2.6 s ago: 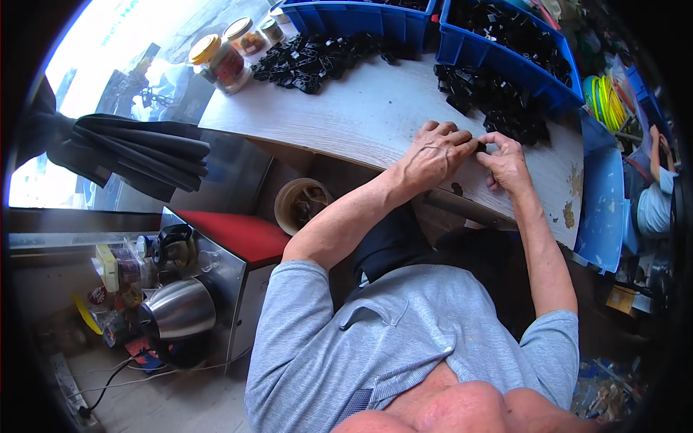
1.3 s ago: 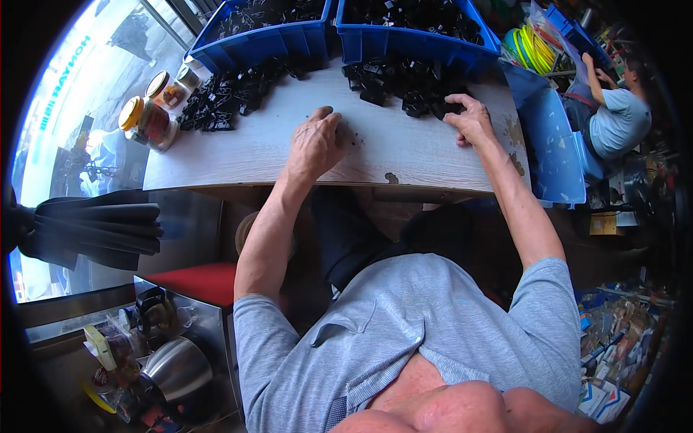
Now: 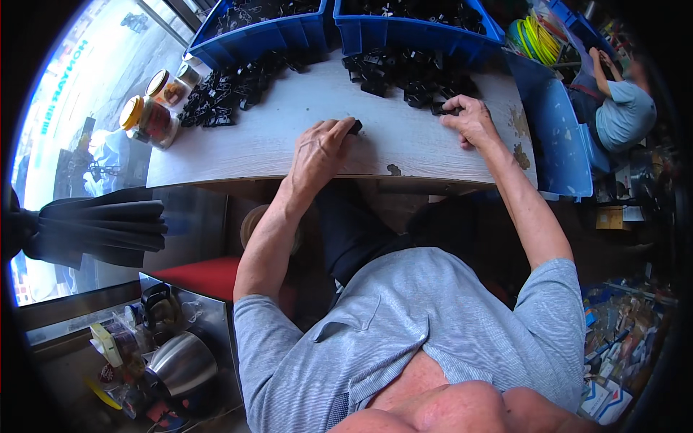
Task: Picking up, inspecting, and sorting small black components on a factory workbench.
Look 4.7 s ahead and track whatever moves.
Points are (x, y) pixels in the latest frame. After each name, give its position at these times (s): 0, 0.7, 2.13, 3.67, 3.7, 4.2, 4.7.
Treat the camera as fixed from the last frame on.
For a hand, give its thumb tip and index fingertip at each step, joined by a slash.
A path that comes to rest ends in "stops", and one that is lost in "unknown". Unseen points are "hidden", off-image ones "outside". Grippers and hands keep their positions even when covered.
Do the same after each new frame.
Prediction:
small black plastic insert: (355, 127) (400, 122) hidden hidden hidden hidden hidden
black plastic housing: hidden hidden hidden (424, 127) (422, 127) (422, 128) (439, 116)
left hand: (346, 137)/(351, 120) (391, 130)/(396, 115) (233, 130)/(228, 117) (388, 132)/(400, 115) (397, 133)/(409, 116) (403, 143)/(419, 121) (271, 107)/(267, 91)
right hand: (444, 119)/(446, 107) (440, 122)/(444, 110) (432, 123)/(437, 112) (429, 134)/(428, 124) (426, 135)/(424, 125) (422, 137)/(417, 125) (442, 124)/(446, 116)

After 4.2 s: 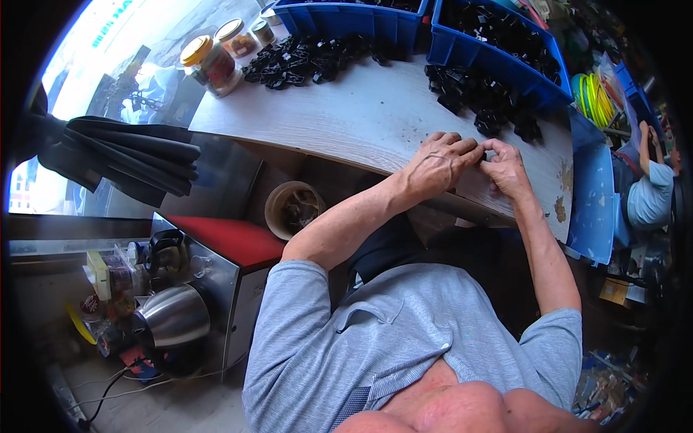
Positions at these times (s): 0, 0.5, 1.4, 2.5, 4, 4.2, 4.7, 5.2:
black plastic housing: (482, 155) (499, 147) hidden hidden hidden hidden hidden hidden
black plastic housing: hidden hidden (519, 132) (498, 151) (559, 149) hidden hidden hidden
small black plastic insert: hidden hidden (401, 106) (413, 114) hidden hidden hidden hidden
black plastic housing: hidden hidden hidden hidden (534, 131) (534, 131) (533, 133) (515, 145)
left hand: (460, 163)/(481, 147) (344, 88)/(344, 71) (392, 104)/(398, 87) (405, 127)/(410, 114) (386, 80)/(382, 69) (392, 70)/(388, 59) (381, 82)/(385, 71) (383, 85)/(384, 69)
right hand: (480, 163)/(477, 150) (500, 156)/(505, 150) (519, 137)/(523, 136) (498, 160)/(504, 153) (557, 150)/(560, 152) (549, 146)/(556, 148) (532, 138)/(537, 139) (517, 154)/(520, 150)

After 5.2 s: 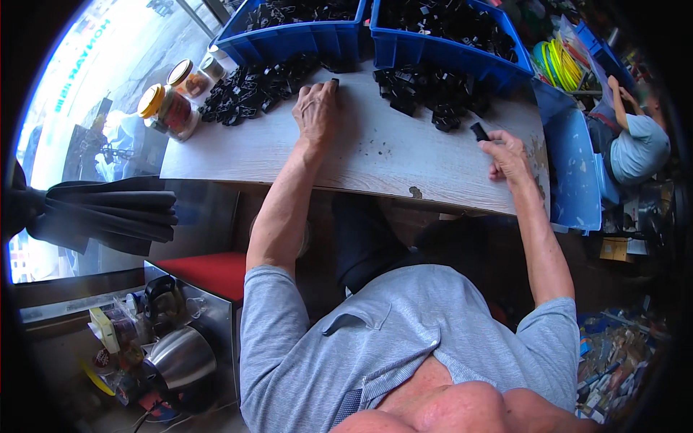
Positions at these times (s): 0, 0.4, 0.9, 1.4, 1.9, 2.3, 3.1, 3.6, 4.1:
black plastic housing: (480, 132) (443, 152) (445, 153) (444, 155) (468, 140) hidden hidden hidden hidden
small black plastic insert: (334, 83) (437, 140) hidden hidden hidden hidden hidden hidden hidden
small black plastic insert: hidden hidden hidden hidden hidden (345, 90) (359, 100) (371, 117) hidden
black plastic housing: hidden hidden hidden hidden hidden hidden (481, 110) (473, 135) (471, 137)
left hand: (336, 99)/(334, 83) (420, 143)/(430, 130) (429, 159)/(445, 146) (422, 155)/(439, 140) (345, 82)/(349, 72) (335, 96)/(336, 92) (360, 117)/(366, 102) (362, 125)/(366, 113) (349, 129)/(358, 112)
right hand: (483, 141)/(487, 136) (450, 162)/(449, 149) (453, 164)/(447, 149) (447, 164)/(445, 151) (470, 148)/(474, 143) (521, 125)/(528, 119) (476, 109)/(479, 104) (478, 136)/(482, 131) (473, 139)/(478, 135)

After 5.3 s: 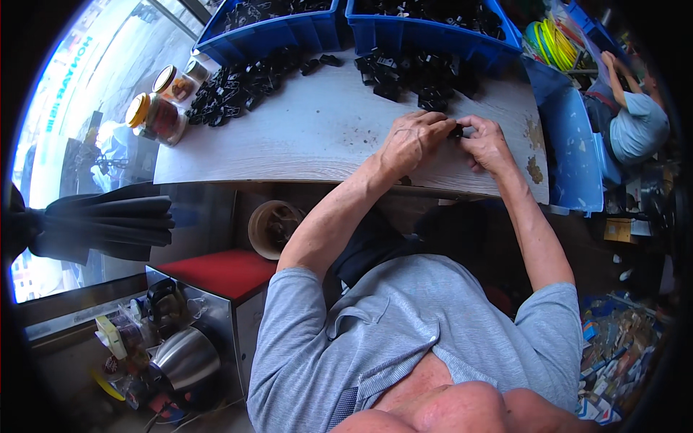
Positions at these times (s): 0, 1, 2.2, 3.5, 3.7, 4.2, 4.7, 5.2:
black plastic housing: hidden hidden (442, 109) (437, 122) (437, 124) (428, 124) stops
left hand: (441, 137)/(455, 122) (377, 101)/(387, 83) (337, 78)/(339, 75) (422, 133)/(430, 112) (423, 134)/(431, 116) (415, 116)/(414, 102) (330, 80)/(326, 77) (329, 79)/(328, 69)
right hand: (459, 142)/(454, 127) (465, 136)/(470, 127) (437, 115)/(444, 106) (440, 132)/(438, 120) (443, 129)/(444, 121) (449, 119)/(452, 116) (450, 120)/(453, 117) (454, 127)/(459, 120)

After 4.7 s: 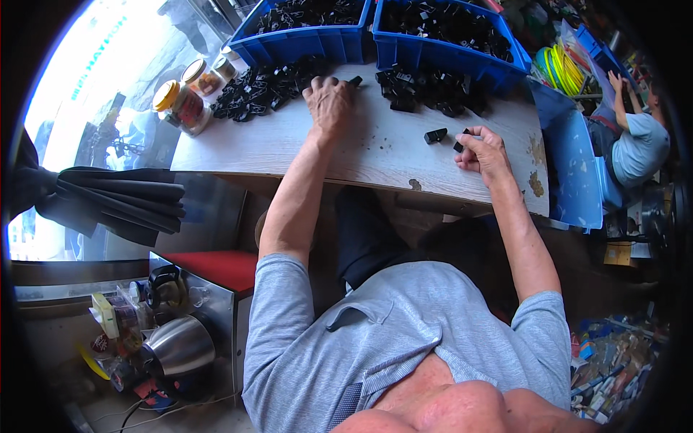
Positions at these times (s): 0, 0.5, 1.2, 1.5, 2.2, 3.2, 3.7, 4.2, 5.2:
black plastic housing: (459, 145) (462, 149) (458, 147) (467, 148) (470, 145) (451, 144) (448, 151) (442, 157) (527, 129)
small black plastic insert: (354, 82) (353, 83) (450, 148) (443, 136) (439, 135) (445, 139) hidden hidden hidden
small black plastic insert: (334, 93) (334, 93) (334, 93) (334, 93) (334, 93) (334, 93) (334, 93) (334, 93) (357, 112)
left hand: (350, 90)/(346, 88) (349, 89)/(349, 80) (438, 152)/(447, 139) (438, 147)/(441, 131) (433, 146)/(435, 131) (437, 148)/(445, 133) (433, 160)/(445, 145) (386, 131)/(405, 109) (346, 125)/(354, 105)
right hand: (458, 134)/(462, 132) (462, 141)/(466, 135) (455, 154)/(457, 141) (461, 156)/(465, 144) (465, 154)/(467, 144) (450, 156)/(449, 141) (447, 159)/(442, 145) (447, 161)/(447, 152) (525, 132)/(529, 132)

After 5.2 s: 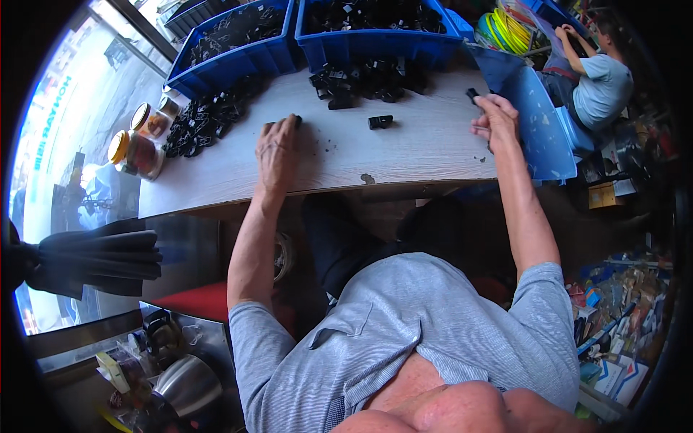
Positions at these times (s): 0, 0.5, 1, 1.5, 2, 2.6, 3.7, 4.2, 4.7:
black plastic housing: (380, 122) (377, 123) (377, 125) (395, 118) (397, 112) (403, 119) hidden hidden hidden
small black plastic insert: (297, 121) (344, 126) (368, 126) hidden hidden hidden hidden hidden hidden
small black plastic insert: hidden hidden hidden hidden hidden hidden (250, 150) (257, 149) (294, 136)
left hand: (290, 136)/(294, 115) (344, 132)/(341, 117) (367, 131)/(372, 118) (382, 129)/(393, 115) (389, 131)/(394, 119) (220, 137)/(222, 116) (232, 145)/(225, 132) (258, 158)/(254, 142) (293, 141)/(297, 125)
right hand: (471, 98)/(477, 97) (383, 123)/(386, 114) (388, 129)/(388, 117) (400, 122)/(391, 112) (398, 110)/(397, 103) (412, 117)/(417, 113) (397, 91)/(410, 97) (392, 89)/(402, 95) (389, 97)/(399, 98)

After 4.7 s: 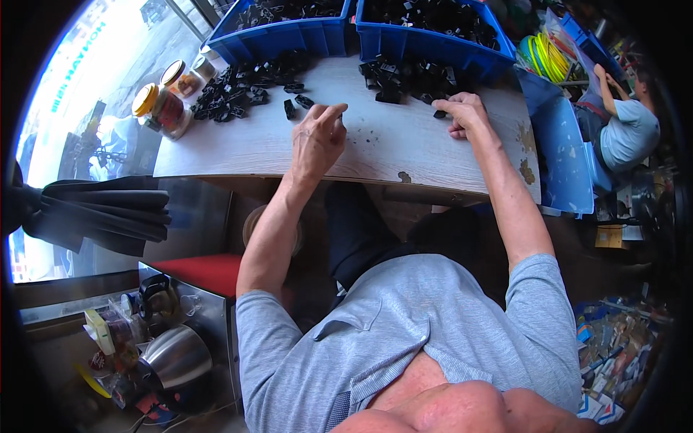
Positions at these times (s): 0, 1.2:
small black plastic insert: (339, 119) (408, 119)
left hand: (337, 124)/(344, 108) (396, 125)/(404, 110)
right hand: (438, 101)/(445, 104) (438, 131)/(445, 128)

